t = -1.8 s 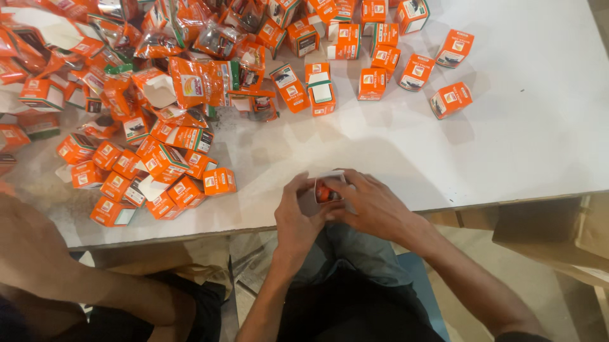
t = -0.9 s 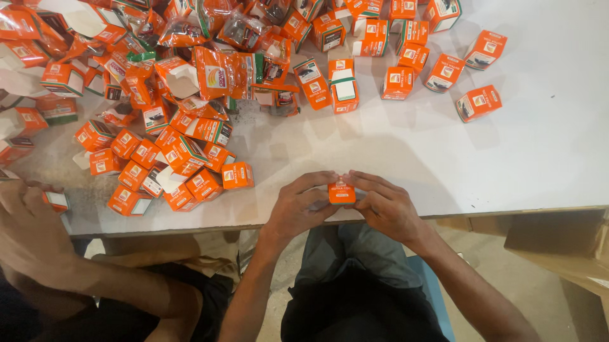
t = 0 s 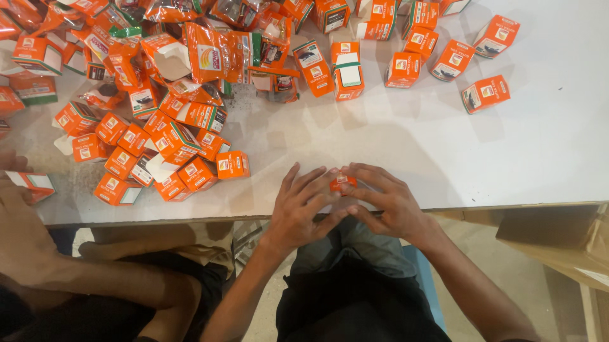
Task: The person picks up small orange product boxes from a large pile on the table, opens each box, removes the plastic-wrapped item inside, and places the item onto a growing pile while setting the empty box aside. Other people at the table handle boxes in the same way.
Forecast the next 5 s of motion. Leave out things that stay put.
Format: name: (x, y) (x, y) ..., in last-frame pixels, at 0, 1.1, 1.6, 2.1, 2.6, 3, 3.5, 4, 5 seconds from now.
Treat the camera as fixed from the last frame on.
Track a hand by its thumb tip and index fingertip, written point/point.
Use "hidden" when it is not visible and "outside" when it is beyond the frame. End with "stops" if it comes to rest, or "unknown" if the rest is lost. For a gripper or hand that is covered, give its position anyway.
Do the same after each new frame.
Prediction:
small orange carton: (343, 182) (451, 84) stops
small orange carton: (348, 82) (391, 184) (300, 169) (301, 182) (350, 184) (354, 180) (350, 176) (353, 175) (346, 165)
orange carton with open flap: (345, 54) (363, 124) (335, 38) stops
orange plastic packet: (274, 84) (274, 84) (274, 84) (329, 162) (367, 165) (360, 172) (352, 179) (354, 176) (347, 168)
left hand: (343, 209)/(336, 195) (375, 133)/(352, 109) (316, 179)/(286, 153) (326, 192)/(289, 170) (367, 193)/(348, 157) (358, 197)/(349, 158) (366, 193)/(350, 156) (358, 201)/(349, 159) (342, 178)/(327, 151)
right hand: (350, 205)/(343, 188) (388, 202)/(402, 163) (323, 207)/(322, 169) (322, 183)/(319, 157) (360, 180)/(375, 170) (366, 198)/(363, 174) (357, 185)/(355, 169) (350, 210)/(353, 169) (349, 202)/(351, 164)

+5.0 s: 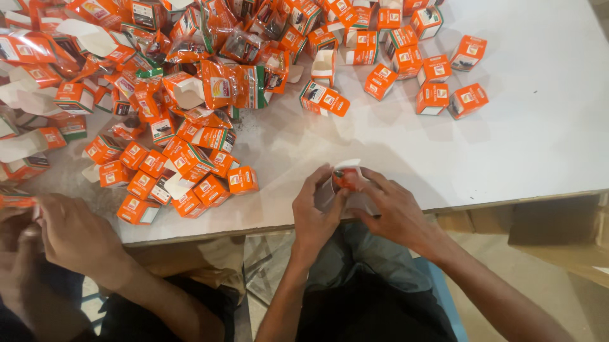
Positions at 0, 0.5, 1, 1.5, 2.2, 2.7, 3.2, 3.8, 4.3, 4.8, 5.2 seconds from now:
small orange carton: (346, 179) (345, 178) (347, 183) (350, 178) (357, 179) (429, 109) (426, 114) stops
small orange carton: (324, 99) (324, 99) (324, 99) (324, 99) (324, 99) (325, 92) (294, 191) (345, 187) (360, 192) (358, 184) (355, 184)
orange plastic packet: hidden hidden hidden hidden hidden hidden (268, 64) (376, 184) (365, 191) (359, 185) (354, 185)
left hand: (344, 191)/(328, 167) (340, 200)/(339, 172) (342, 199)/(340, 196) (344, 195)/(341, 185) (346, 207)/(350, 198) (326, 105)/(323, 72) (309, 202)/(282, 178) (360, 203)/(346, 167) (366, 206)/(358, 168) (366, 201)/(352, 165) (358, 197)/(343, 164)
right hand: (353, 214)/(351, 177) (351, 201)/(344, 178) (353, 199)/(361, 192) (351, 189)/(349, 180) (361, 206)/(355, 194) (385, 154)/(390, 124) (272, 83)/(250, 43) (370, 193)/(382, 165) (375, 201)/(373, 182) (366, 192)/(363, 174) (363, 196)/(368, 174)

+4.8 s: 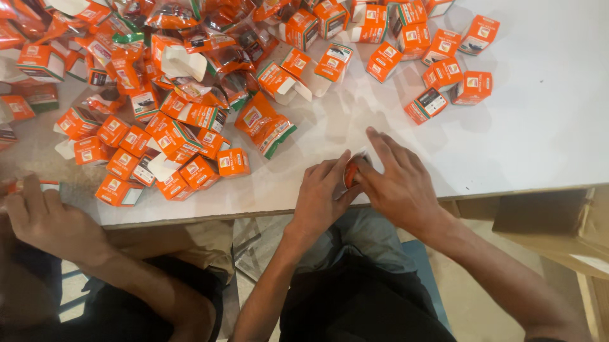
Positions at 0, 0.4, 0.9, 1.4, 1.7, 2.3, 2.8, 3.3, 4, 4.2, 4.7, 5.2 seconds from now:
small orange carton: (354, 172) (351, 172) (349, 172) (350, 171) (347, 180) (346, 172) (373, 155) (409, 109) stops
small orange carton: (276, 80) (276, 80) (276, 80) (276, 80) (276, 80) (276, 80) (276, 80) (276, 80) (268, 73) (281, 77) (344, 182) (355, 188)
orange plastic packet: (265, 125) (265, 125) (265, 125) (265, 125) (265, 125) (265, 125) (264, 117) (352, 198) (388, 170) (379, 168) (377, 181) (358, 187)
left hand: (359, 188)/(348, 150) (352, 184)/(339, 150) (346, 177)/(337, 162) (346, 186)/(343, 174) (343, 195)/(339, 178) (338, 195)/(336, 184) (281, 156)/(287, 130) (322, 195)/(324, 161) (265, 101)/(285, 76) (269, 93)/(282, 77) (355, 203)/(347, 170) (363, 204)/(356, 168)
right hand: (360, 179)/(359, 161) (357, 183)/(364, 161) (356, 194)/(360, 166) (355, 187)/(349, 173) (358, 192)/(361, 181) (352, 189)/(345, 179) (370, 166)/(373, 148) (351, 196)/(341, 179) (368, 175)/(390, 136) (365, 174)/(377, 142) (378, 185)/(398, 172) (378, 193)/(363, 182)

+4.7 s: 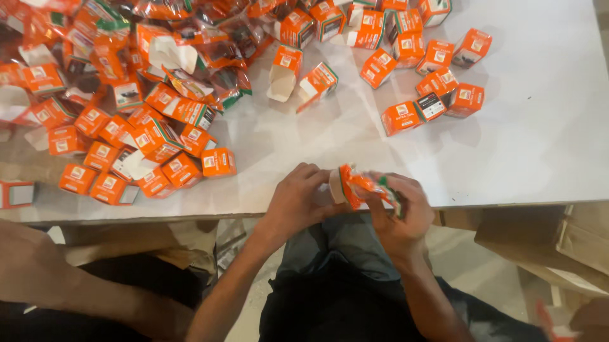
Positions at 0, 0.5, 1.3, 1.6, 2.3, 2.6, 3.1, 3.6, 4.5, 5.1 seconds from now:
small orange carton: (333, 187) (343, 193) (335, 181) (334, 181) (334, 187) (336, 192) (335, 190) (338, 187) (391, 135) (391, 135)
small orange carton: hidden hidden (340, 131) (340, 131) (340, 131) (340, 131) (340, 131) (340, 131) (249, 190) (326, 172)
orange plastic packet: (366, 188) (347, 194) (336, 185) hidden hidden hidden hidden hidden hidden hidden
orange plastic packet: hidden hidden hidden hidden hidden hidden hidden hidden (221, 59) (371, 136)
orange plastic packet: hidden hidden hidden hidden hidden hidden (229, 85) (229, 85) (215, 56) (347, 120)
left hand: (343, 208)/(337, 175) (352, 210)/(346, 173) (330, 176)/(323, 159) (333, 207)/(331, 182) (326, 201)/(325, 195) (323, 204)/(333, 188) (325, 205)/(331, 197) (331, 208)/(327, 204) (276, 194)/(258, 194) (341, 186)/(330, 148)
right hand: (367, 192)/(388, 180) (367, 200)/(353, 188) (337, 199)/(352, 172) (338, 204)/(337, 175) (341, 200)/(352, 202) (342, 202)/(350, 195) (342, 203)/(333, 185) (343, 211)/(337, 198) (211, 95)/(196, 70) (369, 155)/(384, 122)

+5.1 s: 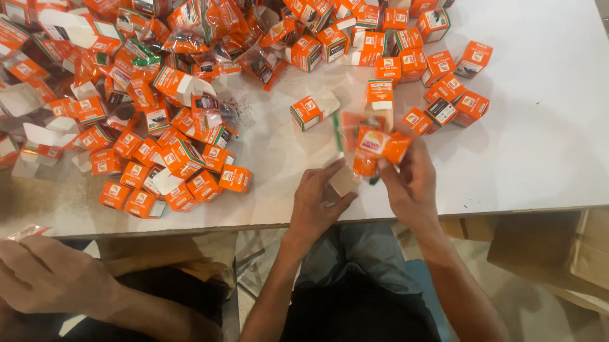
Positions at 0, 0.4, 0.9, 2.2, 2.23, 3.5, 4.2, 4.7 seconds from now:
small orange carton: (338, 182) (341, 190) (342, 189) (346, 192) (346, 191) (349, 192) (353, 191) (356, 162)
orange plastic packet: (381, 147) (347, 177) (342, 190) (347, 189) (347, 189) hidden hidden hidden
left hand: (354, 197)/(341, 160) (360, 207)/(336, 154) (357, 207)/(341, 162) (345, 211)/(327, 184) (345, 209)/(328, 182) (345, 215)/(347, 196) (340, 200)/(349, 188) (339, 158)/(349, 145)
right hand: (379, 166)/(392, 134) (362, 204)/(353, 176) (359, 200)/(352, 187) (333, 220)/(340, 188) (334, 218)/(341, 186) (358, 211)/(357, 190) (353, 214)/(353, 204) (340, 202)/(338, 186)

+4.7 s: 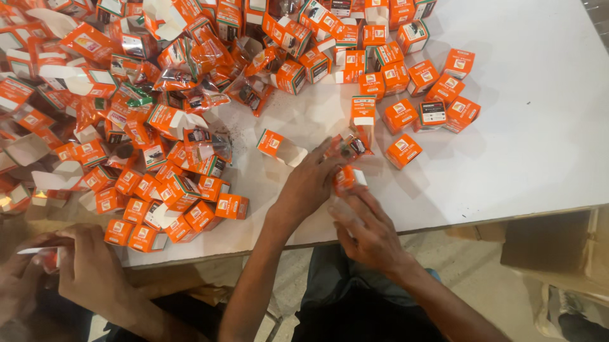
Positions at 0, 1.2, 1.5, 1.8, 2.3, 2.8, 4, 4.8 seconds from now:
small orange carton: (272, 144) (275, 142) (318, 158) (328, 208) (345, 202) (337, 201) (343, 199) (345, 197)
small orange carton: (348, 180) (403, 139) stops
orange plastic packet: (348, 145) (367, 238) (372, 216) (368, 208) (375, 204) (357, 192) (357, 195) (358, 200)
left hand: (335, 174)/(343, 161) (288, 131)/(254, 122) (318, 165)/(309, 159) (324, 205)/(313, 208) (349, 204)/(344, 187) (364, 216)/(350, 168) (367, 219)/(350, 172) (371, 226)/(352, 176)
right hand: (339, 219)/(334, 203) (366, 224)/(359, 221) (364, 224)/(367, 203) (357, 219)/(374, 180) (367, 211)/(369, 190) (367, 200)/(376, 185) (357, 213)/(349, 194) (367, 215)/(359, 201)

